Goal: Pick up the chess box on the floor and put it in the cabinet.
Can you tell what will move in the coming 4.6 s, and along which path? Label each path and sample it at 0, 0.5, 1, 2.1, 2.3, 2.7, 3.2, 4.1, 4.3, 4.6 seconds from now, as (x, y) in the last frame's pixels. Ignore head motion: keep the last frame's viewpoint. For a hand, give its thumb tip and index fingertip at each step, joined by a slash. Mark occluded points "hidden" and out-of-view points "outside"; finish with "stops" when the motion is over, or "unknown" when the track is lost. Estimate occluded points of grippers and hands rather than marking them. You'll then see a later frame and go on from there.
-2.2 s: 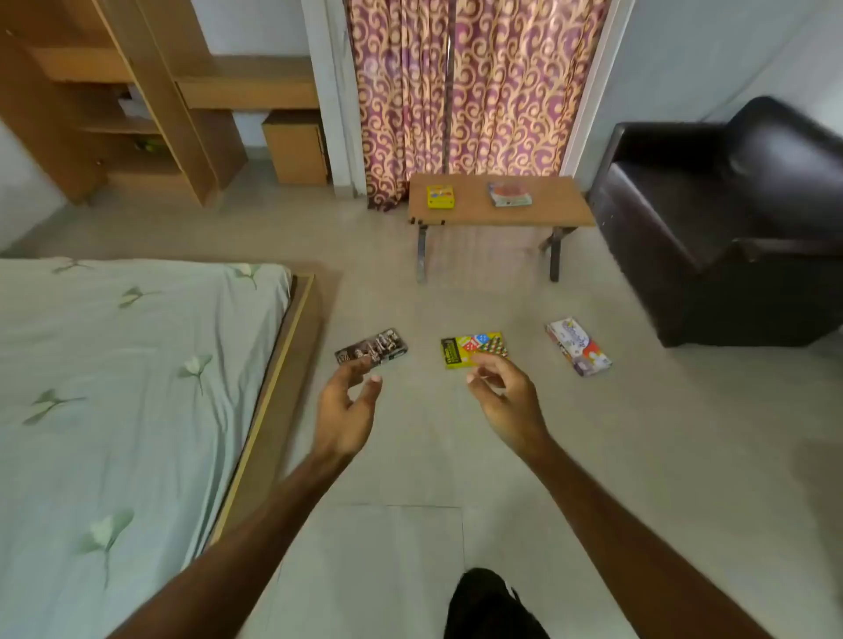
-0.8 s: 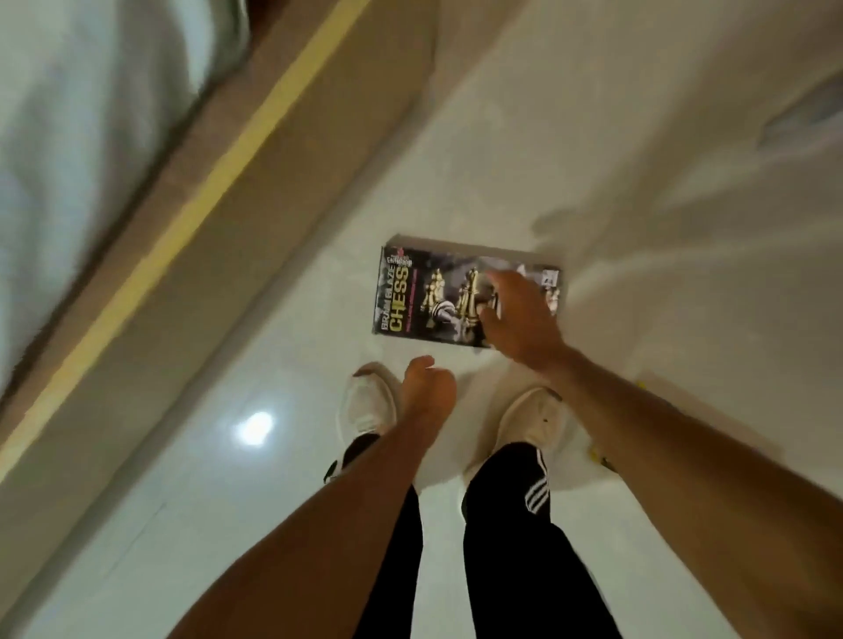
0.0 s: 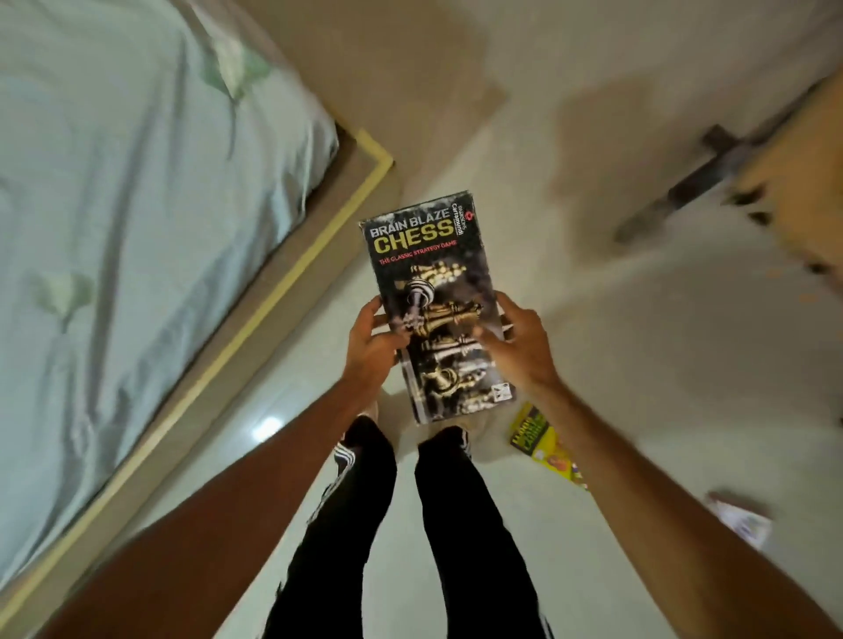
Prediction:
black chess box: (437, 308) (511, 128) outside outside outside hidden hidden hidden hidden hidden
left hand: (403, 349)/(394, 303) (405, 199)/(380, 71) outside unknown
right hand: (480, 335)/(484, 304) (624, 184)/(646, 78) outside unknown

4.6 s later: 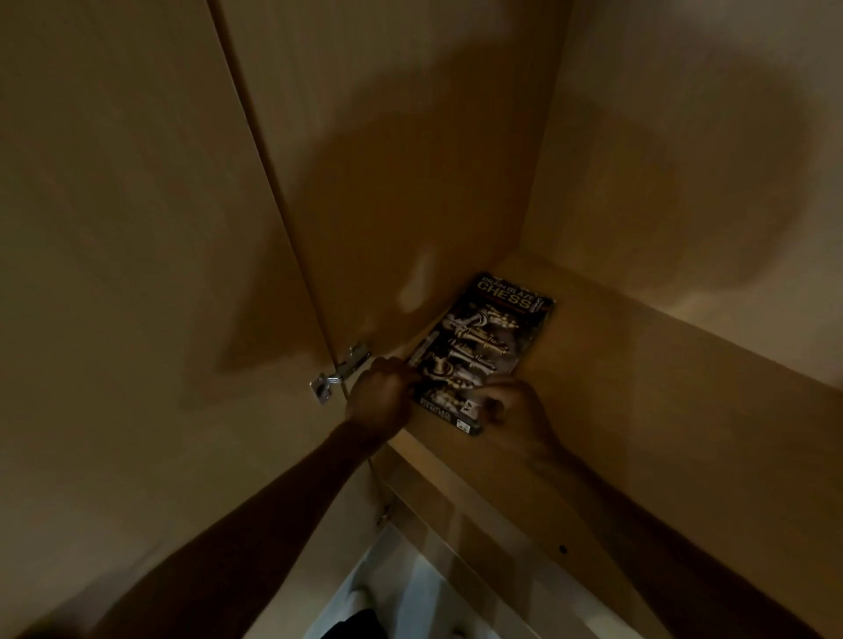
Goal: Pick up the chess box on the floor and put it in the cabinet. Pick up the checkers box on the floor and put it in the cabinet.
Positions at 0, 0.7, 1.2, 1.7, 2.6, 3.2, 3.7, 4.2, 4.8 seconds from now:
left hand: (406, 392)/(424, 378) (387, 445)/(383, 412) outside unknown
right hand: (479, 413)/(471, 399) (439, 443)/(436, 406) outside unknown

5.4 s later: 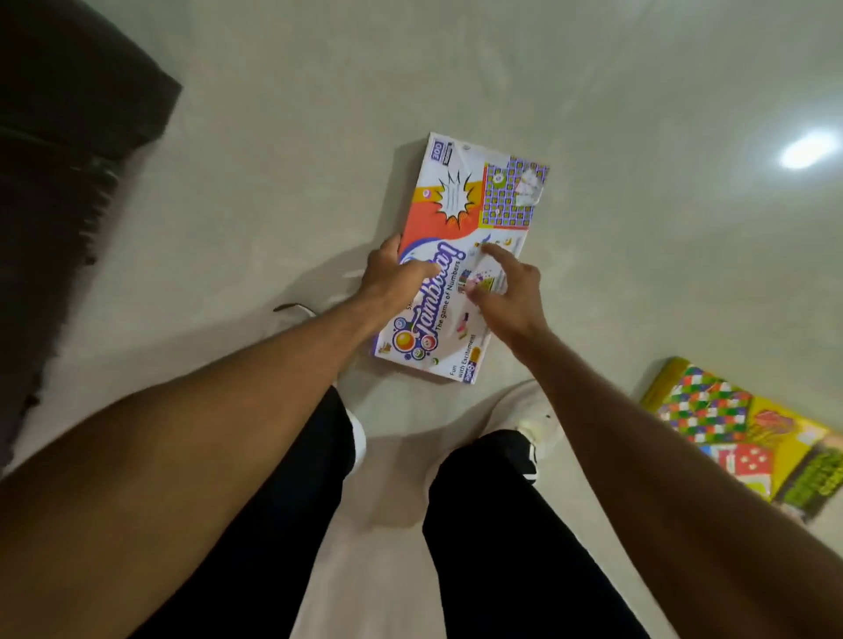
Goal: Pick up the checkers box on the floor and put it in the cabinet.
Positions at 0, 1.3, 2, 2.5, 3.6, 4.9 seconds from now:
white Tambola game box: (461, 258) hidden hidden hidden hidden outside

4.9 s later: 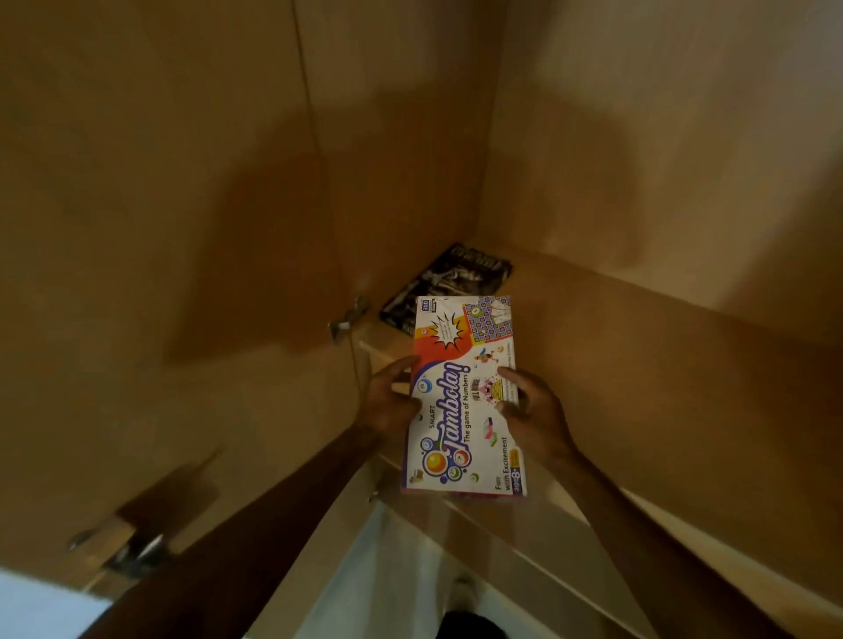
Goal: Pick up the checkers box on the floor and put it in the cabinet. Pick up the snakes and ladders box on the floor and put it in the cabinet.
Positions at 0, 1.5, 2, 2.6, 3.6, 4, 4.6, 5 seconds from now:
white Tambola game box: (464, 394) (457, 275) (457, 275) hidden hidden hidden hidden hidden
left hand: (413, 407)/(415, 363) (397, 348)/(392, 330) outside/(241, 624) unknown
right hand: (500, 407)/(497, 374) (451, 346)/(449, 329) (338, 565)/(320, 530) unknown

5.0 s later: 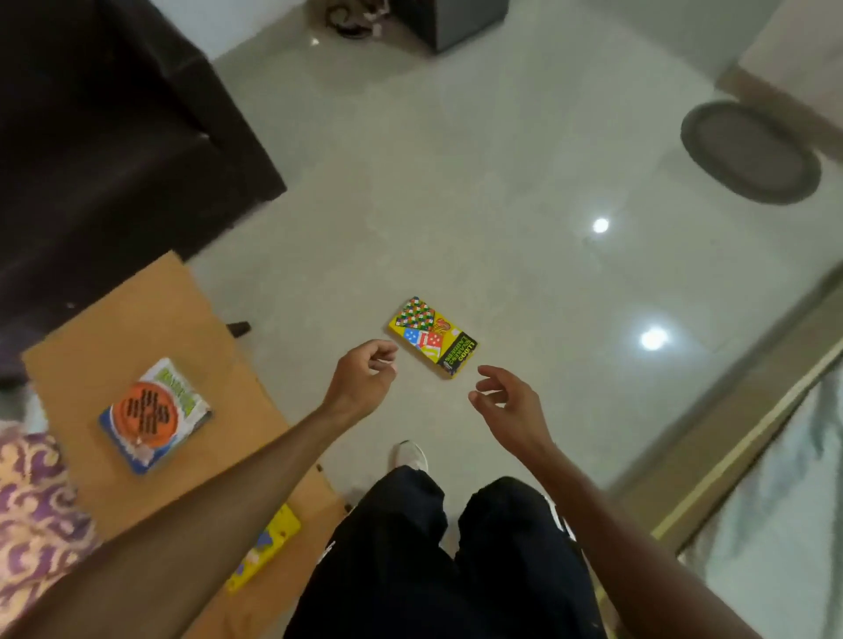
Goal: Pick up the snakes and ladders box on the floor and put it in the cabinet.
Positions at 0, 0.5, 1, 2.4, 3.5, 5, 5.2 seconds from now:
yellow Ludo and snakes and ladders box: (432, 336) (432, 336) (434, 333) (552, 386) outside hidden hidden
left hand: (390, 373)/(398, 355) (427, 306)/(435, 299) (422, 326)/(434, 314) (524, 345)/(564, 331) outside unknown
right hand: (474, 395)/(477, 374) (449, 337)/(457, 335) (432, 355)/(448, 356) (532, 432)/(580, 440) outside unknown

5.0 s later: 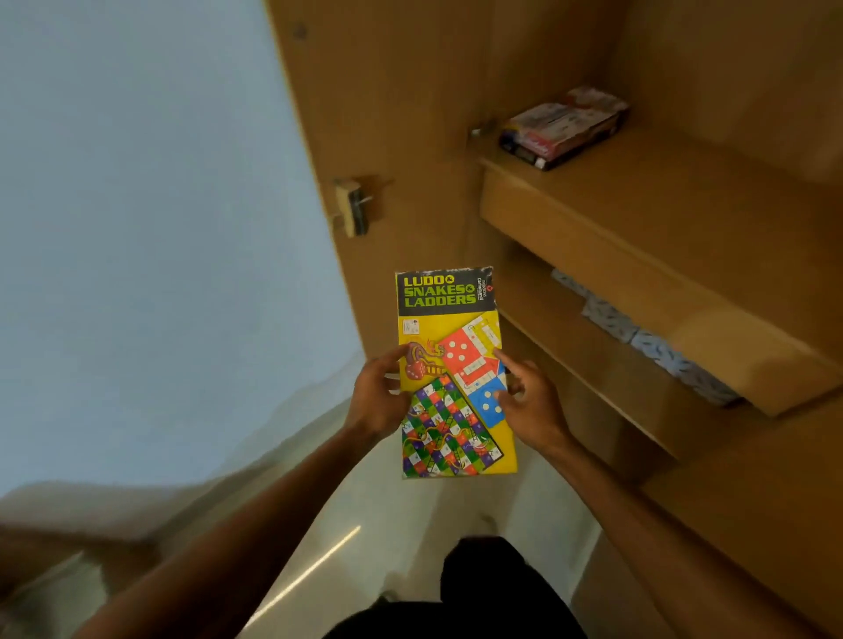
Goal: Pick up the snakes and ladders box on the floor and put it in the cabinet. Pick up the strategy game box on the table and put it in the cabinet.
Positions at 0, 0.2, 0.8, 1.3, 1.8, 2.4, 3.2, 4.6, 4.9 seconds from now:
yellow Ludo and snakes and ladders box: (454, 372) (509, 273) (576, 128) (583, 89) (579, 80) (583, 79) hidden hidden hidden
left hand: (428, 384)/(411, 347) (485, 281)/(484, 251) (562, 128)/(561, 119) (543, 131)/(548, 109) (516, 132)/(535, 103) (505, 176)/(507, 164) (311, 505)/(288, 495) unknown
right hand: (497, 389)/(495, 350) (540, 307)/(543, 272) (602, 155)/(606, 138) (589, 134)/(590, 118) (571, 143)/(562, 125) (558, 166)/(554, 150) (351, 416)/(329, 413) unknown

